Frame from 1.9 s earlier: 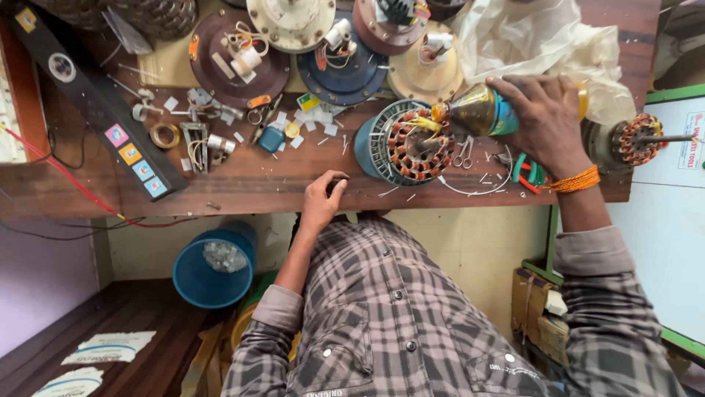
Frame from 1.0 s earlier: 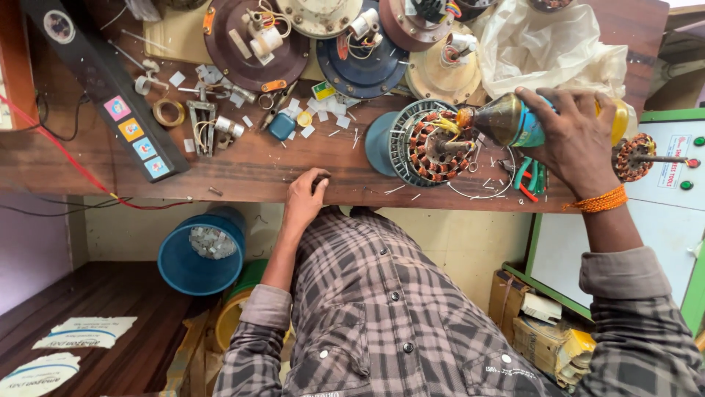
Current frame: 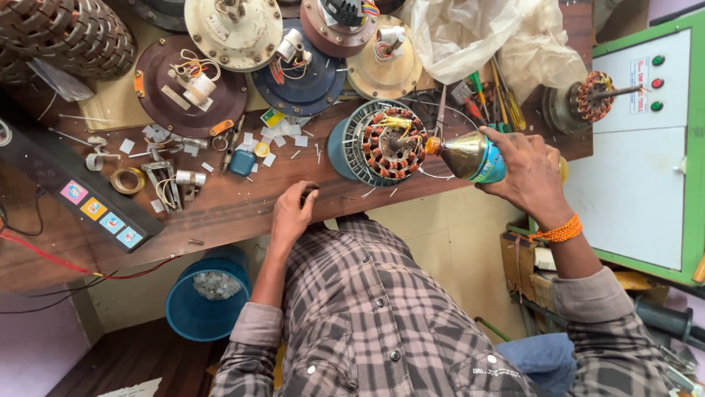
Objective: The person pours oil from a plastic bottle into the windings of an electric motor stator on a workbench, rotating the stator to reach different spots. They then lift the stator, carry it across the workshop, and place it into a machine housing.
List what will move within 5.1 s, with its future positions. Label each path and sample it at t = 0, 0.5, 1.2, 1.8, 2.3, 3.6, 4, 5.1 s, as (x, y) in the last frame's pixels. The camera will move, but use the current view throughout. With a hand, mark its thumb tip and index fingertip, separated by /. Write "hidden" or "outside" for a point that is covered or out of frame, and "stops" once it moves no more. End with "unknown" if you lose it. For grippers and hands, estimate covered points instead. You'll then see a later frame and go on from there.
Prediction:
plastic oil bottle with blue label and orange cap: (492, 159) (487, 178) (476, 195) (458, 185) (473, 192) (493, 162) (497, 139) (476, 91)
left hand: (316, 191)/(314, 185) (312, 193)/(312, 184) (308, 189)/(306, 182) (300, 191)/(299, 183) (302, 187)/(301, 181) (324, 178)/(323, 175) (321, 175)/(323, 175) (318, 169)/(319, 168)
right hand: (477, 185)/(485, 128) (473, 203)/(480, 145) (462, 220)/(467, 162) (447, 209)/(444, 153) (458, 215)/(464, 161) (478, 182)/(482, 136) (478, 162)/(481, 114) (470, 127)/(450, 74)

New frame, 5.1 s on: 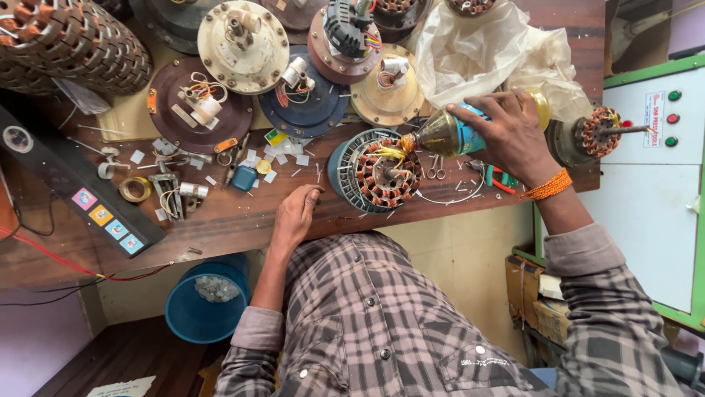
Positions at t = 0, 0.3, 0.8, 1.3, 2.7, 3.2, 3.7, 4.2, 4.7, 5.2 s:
plastic oil bottle with blue label and orange cap: (474, 126) (463, 119) (468, 122) (433, 241) (468, 234) (465, 154) (447, 117) (456, 115) (465, 134) (465, 152)
left hand: (316, 189)/(318, 188) (315, 191)/(318, 189) (316, 194)/(319, 191) (372, 187)/(379, 155) (400, 182)/(384, 155) (271, 229)/(248, 177) (238, 253)/(215, 202) (225, 254)/(205, 204) (228, 250)/(207, 198) (233, 250)/(208, 197)
right hand: (467, 159)/(448, 108) (455, 148)/(433, 102) (461, 156)/(445, 103) (425, 265)/(445, 214) (448, 248)/(485, 214) (457, 174)/(477, 124) (447, 150)/(421, 96) (452, 150)/(427, 93) (458, 166)/(449, 104) (461, 183)/(456, 121)

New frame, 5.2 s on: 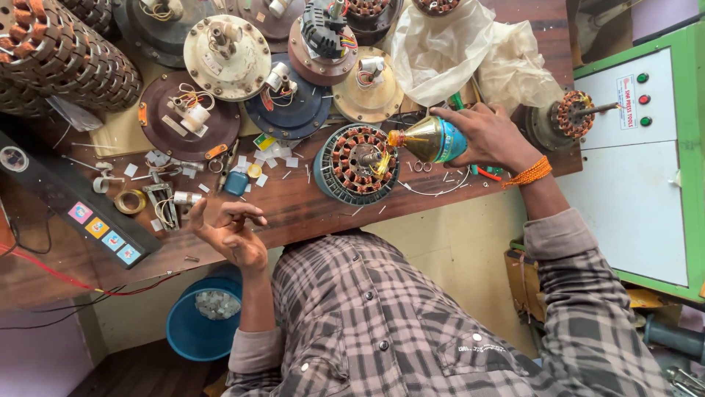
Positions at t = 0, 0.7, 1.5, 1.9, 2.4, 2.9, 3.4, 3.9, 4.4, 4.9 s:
plastic oil bottle with blue label and orange cap: (446, 139) (443, 171) (423, 109) (422, 106) (440, 119) (451, 134) (455, 149) (448, 157) (445, 175) (458, 200)
left hand: (228, 245)/(201, 198) (234, 242)/(207, 192) (231, 251)/(202, 207) (225, 257)/(196, 213) (222, 253)/(195, 208) (225, 251)/(195, 203) (226, 251)/(195, 202) (229, 249)/(197, 200) (234, 239)/(208, 193) (297, 173)/(295, 160)
right hand: (446, 169)/(434, 110) (449, 195)/(436, 144) (426, 141)/(397, 89) (425, 136)/(393, 88) (442, 153)/(421, 93) (453, 168)/(435, 107) (465, 179)/(442, 121) (460, 181)/(440, 128) (450, 203)/(439, 146) (442, 214)/(476, 185)

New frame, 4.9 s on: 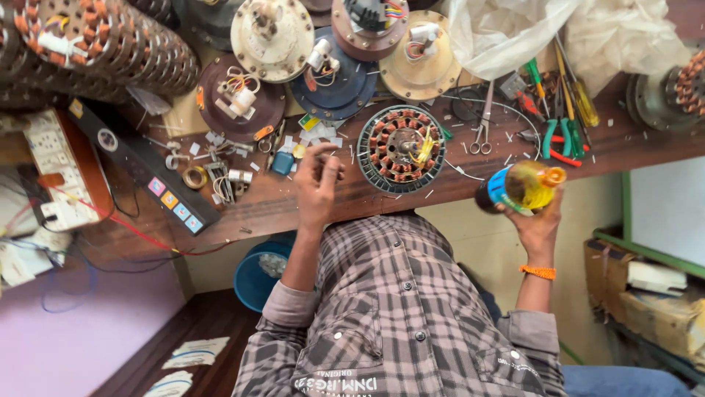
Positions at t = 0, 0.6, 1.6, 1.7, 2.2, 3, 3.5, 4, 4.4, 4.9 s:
plastic oil bottle with blue label and orange cap: (518, 189) (558, 178) (537, 154) stops
copper-wound motor stator with shaft: (403, 146) (406, 146) (403, 146) (406, 148) (470, 201) (464, 182) (402, 148) (405, 141) stops
left hand: (335, 157)/(334, 144) (379, 152)/(374, 121) (398, 136)/(398, 130) (395, 133)/(396, 131) (450, 168)/(458, 168) (256, 168)/(259, 142) (220, 208)/(229, 170) (327, 145)/(332, 142) (328, 115)/(335, 101) (341, 81)/(350, 66)
right hand: (498, 203)/(545, 172) (531, 182)/(590, 175) (480, 214)/(481, 204) (468, 217)/(466, 206) (536, 229)/(462, 169) (433, 220)/(486, 137) (381, 181)/(375, 110) (416, 212)/(415, 191) (437, 225)/(440, 210) (438, 221)/(440, 206)

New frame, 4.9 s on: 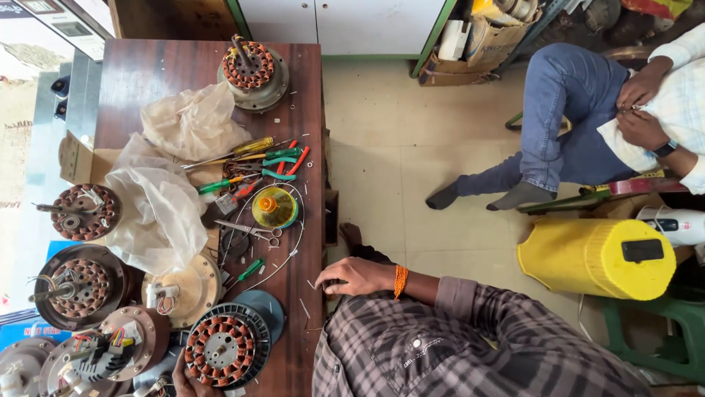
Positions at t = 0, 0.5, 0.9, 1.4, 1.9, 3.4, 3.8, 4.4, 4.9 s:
left hand: (189, 359)/(181, 343) (183, 369)/(185, 349) (200, 341)/(200, 322) (194, 348)/(163, 340) (217, 334)/(167, 331) (221, 362)/(212, 332) (227, 368)/(202, 351) (236, 372)/(226, 331) (235, 360)/(222, 315)
right hand: (328, 294)/(318, 285) (354, 276)/(347, 267) (362, 245)/(356, 241) (340, 229)/(334, 226) (331, 210)/(325, 208) (334, 247)/(327, 246) (348, 248)/(341, 249) (353, 254)/(349, 256) (354, 252)/(350, 254)

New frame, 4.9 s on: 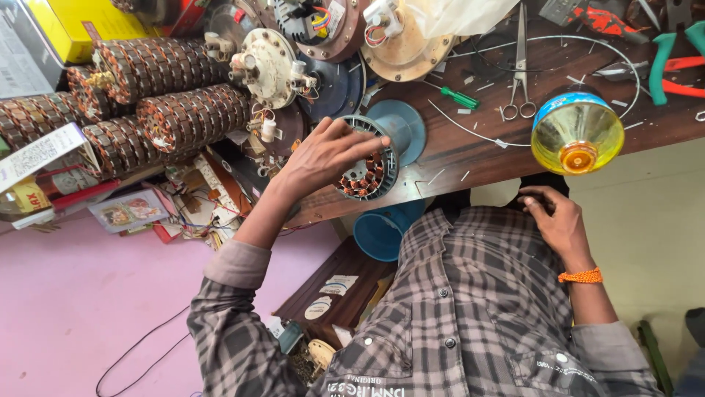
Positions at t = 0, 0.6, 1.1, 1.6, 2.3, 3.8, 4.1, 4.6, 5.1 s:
left hand: (358, 158)/(391, 131) (358, 158)/(387, 142) (345, 157)/(382, 135) (357, 158)/(393, 134) (356, 151)/(394, 133) (373, 178)/(363, 157) (387, 175)/(371, 161) (387, 173)/(375, 166) (385, 166)/(381, 173)
right hand: (528, 200)/(524, 191) (521, 196)/(518, 188) (529, 198)/(525, 190) (528, 197)/(524, 189) (523, 197)/(520, 188) (539, 192)/(535, 186) (535, 178)/(531, 172) (540, 179)/(537, 174) (542, 180)/(536, 175)

